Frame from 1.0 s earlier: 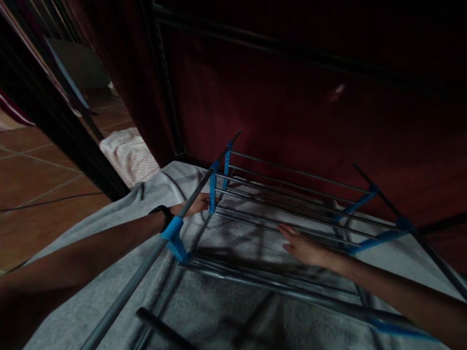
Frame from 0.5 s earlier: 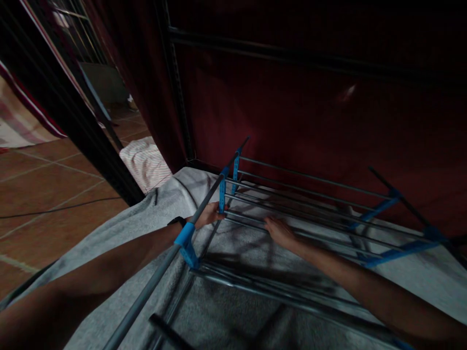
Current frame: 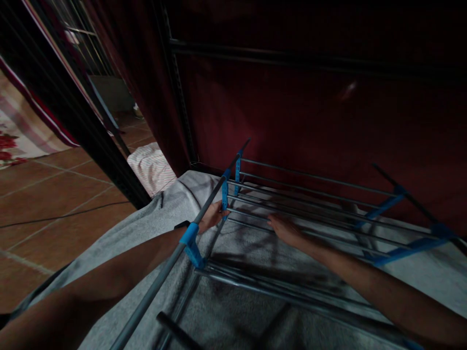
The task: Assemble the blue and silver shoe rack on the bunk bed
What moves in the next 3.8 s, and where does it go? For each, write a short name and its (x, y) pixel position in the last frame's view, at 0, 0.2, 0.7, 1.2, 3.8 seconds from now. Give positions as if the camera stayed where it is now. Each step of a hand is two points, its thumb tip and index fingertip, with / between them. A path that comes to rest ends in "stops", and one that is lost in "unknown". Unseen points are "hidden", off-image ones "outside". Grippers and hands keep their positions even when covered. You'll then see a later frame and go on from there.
silver metal rod: (292, 236) (292, 236) (288, 235) (289, 235) (282, 233)
right hand: (269, 224)/(268, 226) (269, 223)/(268, 226) (269, 221)/(266, 222) (271, 244)/(260, 242) (274, 234)/(270, 235)

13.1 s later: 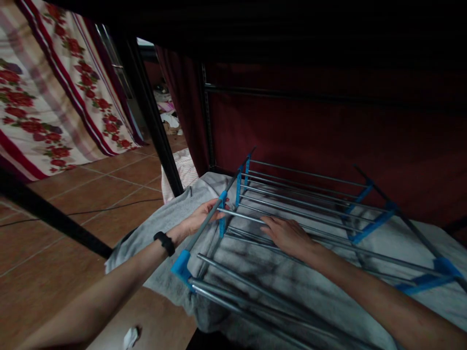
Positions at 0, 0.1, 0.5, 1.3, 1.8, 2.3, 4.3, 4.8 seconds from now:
blue and silver shoe rack: (299, 238) (300, 238) (303, 237) (300, 237) (301, 238) (302, 238) (297, 232) (299, 228)
silver metal rod: (314, 240) (314, 238) (319, 237) (324, 237) (327, 239) (329, 240) (311, 229) (311, 229)
right hand: (265, 228)/(261, 225) (264, 227)/(258, 219) (260, 225)/(253, 221) (245, 215)/(239, 214) (231, 212)/(227, 202) (222, 213)/(224, 208) (277, 235)/(272, 239) (261, 239)/(257, 239)

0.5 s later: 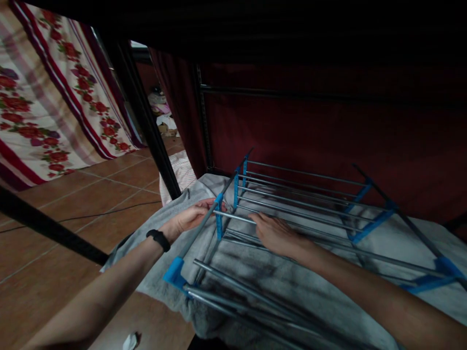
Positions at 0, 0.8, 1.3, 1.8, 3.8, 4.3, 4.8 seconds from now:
blue and silver shoe rack: (298, 238) (295, 238) (296, 239) (297, 239) (293, 232) (294, 228) (294, 233)
silver metal rod: (312, 239) (317, 239) (320, 241) (323, 241) (306, 230) stops
left hand: (213, 215)/(222, 205) (218, 207)/(224, 197) (217, 208)/(225, 197) (218, 206)/(221, 201) (219, 230)/(225, 221) (223, 230)/(226, 220) (226, 223)/(225, 222)
right hand: (255, 227)/(247, 223) (239, 218)/(233, 216) (225, 215)/(221, 205) (216, 216)/(218, 211) (273, 237)/(268, 240) (257, 241)/(253, 241) (256, 233)/(255, 234)

